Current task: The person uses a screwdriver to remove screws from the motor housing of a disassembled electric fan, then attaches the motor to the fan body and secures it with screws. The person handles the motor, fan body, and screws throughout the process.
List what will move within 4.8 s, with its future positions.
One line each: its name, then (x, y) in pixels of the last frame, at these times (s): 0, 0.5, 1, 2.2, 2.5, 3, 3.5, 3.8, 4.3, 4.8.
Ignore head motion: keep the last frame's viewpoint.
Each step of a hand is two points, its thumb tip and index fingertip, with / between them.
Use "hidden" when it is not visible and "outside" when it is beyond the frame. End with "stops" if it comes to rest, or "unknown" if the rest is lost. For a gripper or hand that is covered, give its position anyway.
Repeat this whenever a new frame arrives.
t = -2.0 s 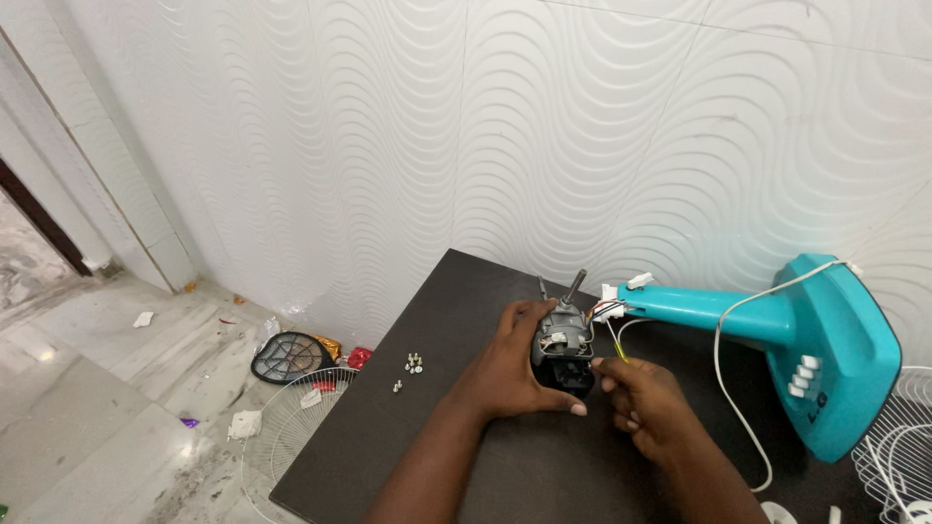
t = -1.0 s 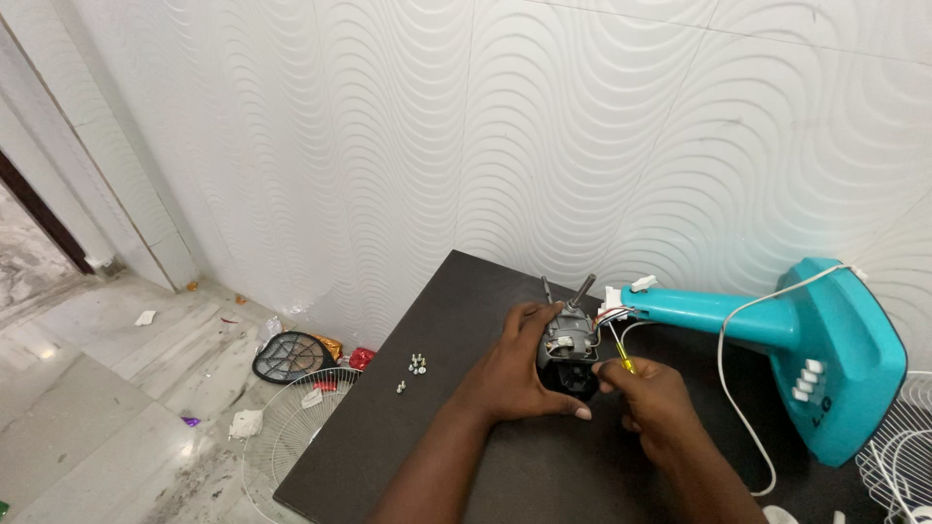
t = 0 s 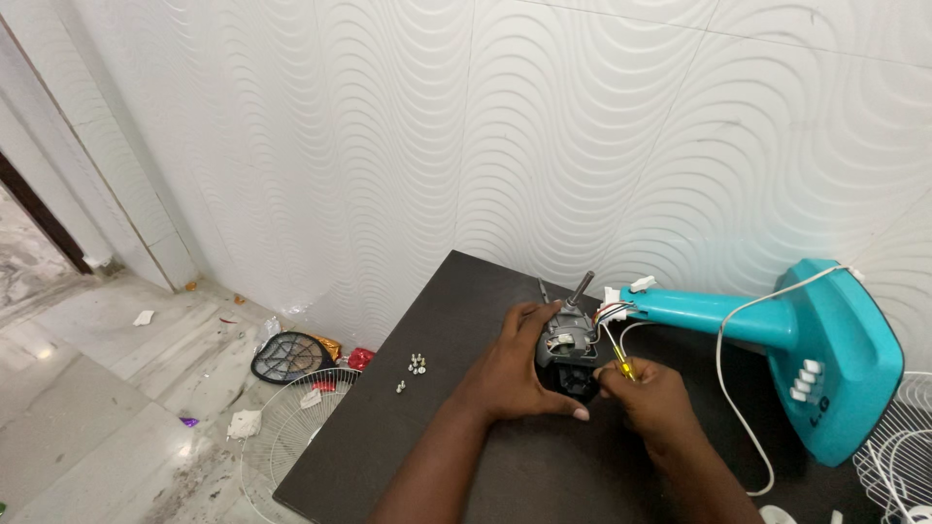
gray metal fan motor: (568, 335) (566, 331) (566, 332) (547, 314) stops
black plastic gear housing: (571, 380) (572, 385) (582, 401) (578, 399) (579, 398) (572, 391) (575, 391) (577, 394) (576, 391) (578, 399)
left hand: (585, 421)/(557, 302) (564, 346)/(554, 303) (554, 337)/(555, 304) (558, 340)/(525, 285) (556, 339)/(524, 285) (589, 414)/(568, 376) (589, 415)/(574, 380) (592, 417)/(576, 382) (595, 420)/(580, 372) (572, 377)/(574, 370)
right hand: (601, 373)/(602, 378) (600, 379)/(601, 389) (609, 389)/(610, 403) (601, 389)/(606, 384) (604, 388)/(606, 380) (597, 384)/(605, 377) (603, 385)/(612, 373) (605, 386)/(611, 373) (603, 382)/(608, 375) (589, 378)/(597, 368)

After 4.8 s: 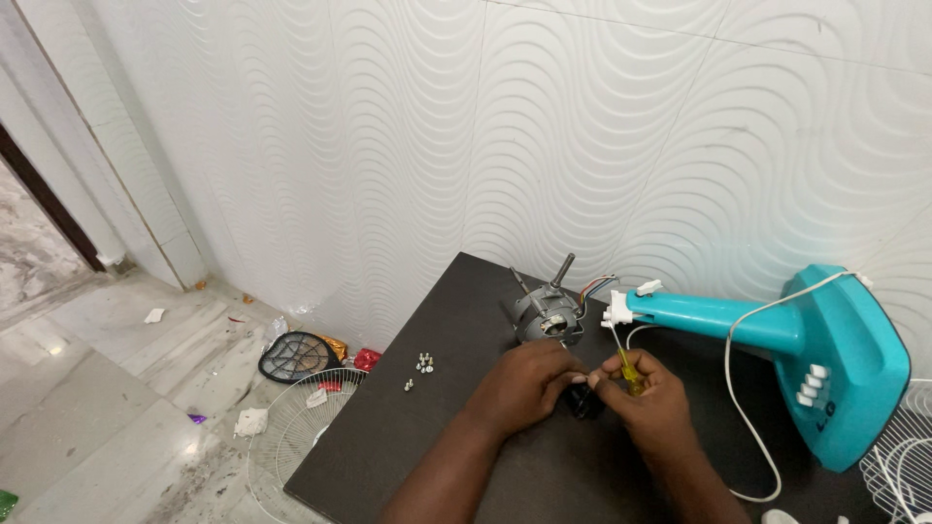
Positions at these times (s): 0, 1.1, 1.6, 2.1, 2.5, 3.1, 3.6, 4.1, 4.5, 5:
black plastic gear housing: (582, 399) (588, 379) stops
yellow-handled screwdriver: (628, 367) (547, 395) (503, 400) (459, 406) (455, 407) (452, 408) stops
small silver screw: (587, 377) (429, 390) (433, 386) (438, 380) (434, 382) (427, 383) (423, 381) stops
left hand: (577, 377)/(579, 370) (423, 399)/(421, 385) (423, 395)/(424, 382) (428, 392)/(426, 378) (425, 393)/(426, 377) (403, 382)/(419, 345) (405, 382)/(418, 348) (408, 384)/(418, 347) stops
right hand: (593, 379)/(602, 369) (531, 394)/(538, 382) (503, 413)/(483, 384) (462, 417)/(445, 383) (456, 420)/(440, 384) (453, 420)/(437, 390) (451, 423)/(435, 389) stops

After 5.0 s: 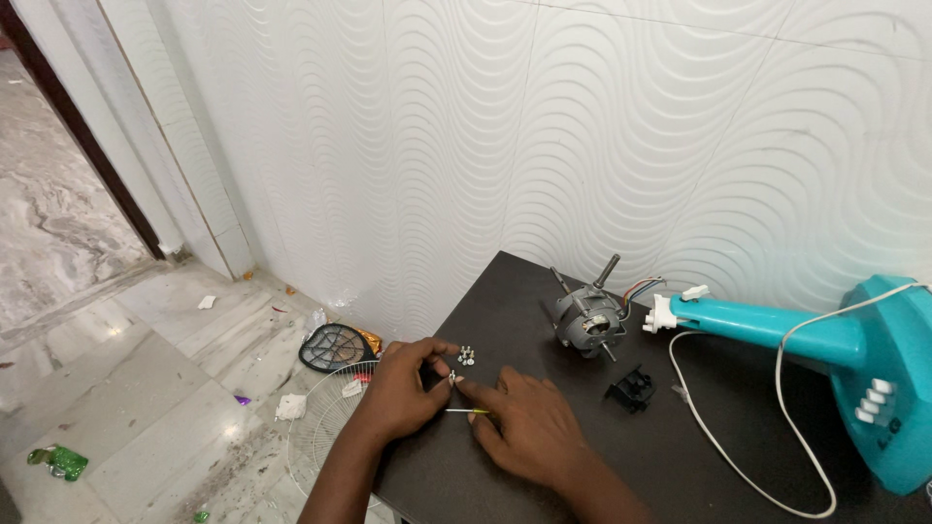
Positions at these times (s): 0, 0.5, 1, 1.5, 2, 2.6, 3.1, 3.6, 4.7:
yellow-handled screwdriver: (479, 412) (479, 411) (480, 410) (580, 405) (661, 380) (657, 388) (658, 388) (657, 387) (651, 395)
left hand: (446, 385)/(451, 350) (441, 384)/(448, 350) (441, 382)/(449, 350) (439, 365)/(444, 335) (574, 365)/(555, 305) (594, 357)/(558, 291) (598, 356)/(564, 299) (596, 359)/(571, 297) (596, 353)/(557, 288)
right hand: (476, 424)/(467, 386) (477, 424)/(465, 385) (476, 423)/(467, 382) (571, 409)/(561, 378) (629, 383)/(651, 365) (633, 380)/(644, 367) (637, 380)/(645, 369) (636, 381)/(646, 370) (624, 397)/(637, 371)

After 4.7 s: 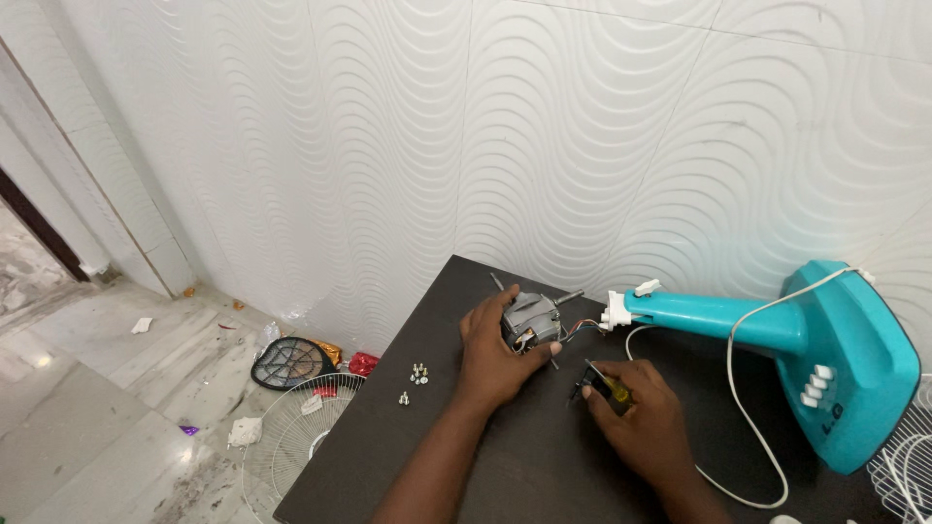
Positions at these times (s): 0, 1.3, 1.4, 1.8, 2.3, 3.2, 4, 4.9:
gray metal fan motor: (532, 322) (532, 320) (533, 321) (533, 320) (536, 320) (546, 319) (554, 324) (554, 324)
black plastic gear housing: (590, 384) (570, 387) (571, 388) (567, 387) (566, 388) (563, 391) (583, 394) (686, 456)
yellow-handled screwdriver: (613, 389) (610, 402) (611, 402) (606, 400) (603, 404) (600, 388) (612, 401) (639, 437)
left hand: (557, 352)/(514, 289) (536, 352)/(507, 307) (536, 359)/(506, 311) (541, 360)/(512, 293) (552, 360)/(513, 304) (551, 350)/(518, 298) (567, 395)/(553, 383) (662, 431)/(653, 420)
right hand: (587, 393)/(598, 366) (587, 395)/(590, 371) (586, 392)/(589, 367) (586, 397)/(586, 369) (577, 401)/(583, 377) (575, 390)/(586, 369) (606, 404)/(614, 372) (690, 469)/(702, 442)

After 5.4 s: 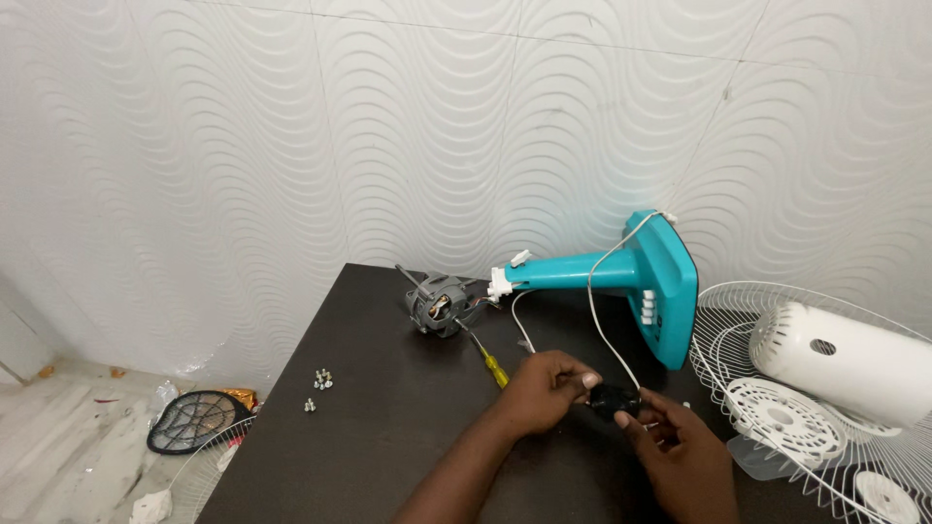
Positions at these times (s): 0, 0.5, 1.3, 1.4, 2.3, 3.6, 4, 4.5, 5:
gray metal fan motor: (438, 304) (438, 304) (438, 304) (438, 304) (442, 298) (436, 301) (430, 301) (413, 298) (407, 296)
black plastic gear housing: (615, 402) (652, 406) (668, 406) (667, 405) (661, 390) stops
left hand: (595, 380)/(593, 384) (626, 389)/(630, 370) (631, 391)/(645, 375) (631, 394)/(641, 376) (465, 306)/(455, 283) (456, 313)/(412, 286) (451, 313)/(405, 290) (434, 308)/(393, 282) (425, 305)/(381, 272)
right hand: (618, 418)/(643, 398) (655, 431)/(683, 401) (678, 437)/(690, 410) (678, 441)/(689, 410) (507, 377)/(521, 354) (481, 372)/(493, 356) (481, 372)/(490, 355) (481, 374)/(490, 358) (489, 376)/(496, 360)

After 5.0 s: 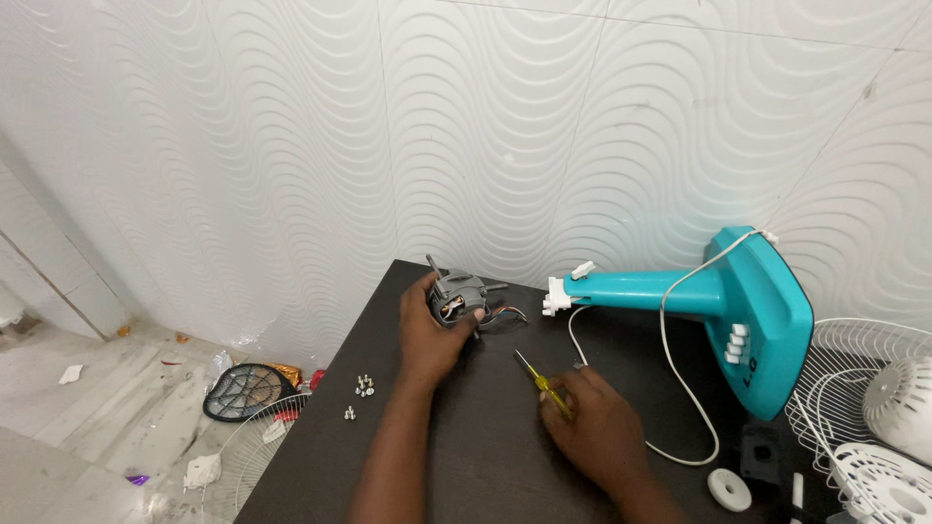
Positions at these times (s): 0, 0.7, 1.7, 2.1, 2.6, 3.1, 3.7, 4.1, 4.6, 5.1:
yellow-handled screwdriver: (543, 384) (562, 376) (555, 375) (553, 374) (562, 383) (562, 381) (574, 383) (576, 385) (579, 366) (574, 350)
teal fan base with neck and cord: (728, 303) (728, 303) (728, 303) (728, 303) (728, 303) (730, 303) (696, 295) (686, 293) (673, 292) (618, 286)
left hand: (478, 314)/(433, 274) (517, 323)/(512, 292) (523, 328)/(523, 308) (543, 358)/(543, 328) (550, 346)/(544, 314) (559, 320)/(558, 287) (531, 311)/(527, 283) (570, 345)/(559, 328) (580, 372)/(567, 358) (607, 356)/(596, 333)
right hand: (545, 402)/(553, 384) (565, 385)/(571, 371) (556, 386)/(565, 376) (566, 376)/(577, 355) (559, 393)/(563, 376) (555, 390)/(561, 372) (640, 359)/(662, 349) (673, 352)/(757, 328) (656, 348)/(717, 327) (612, 368)/(629, 333)

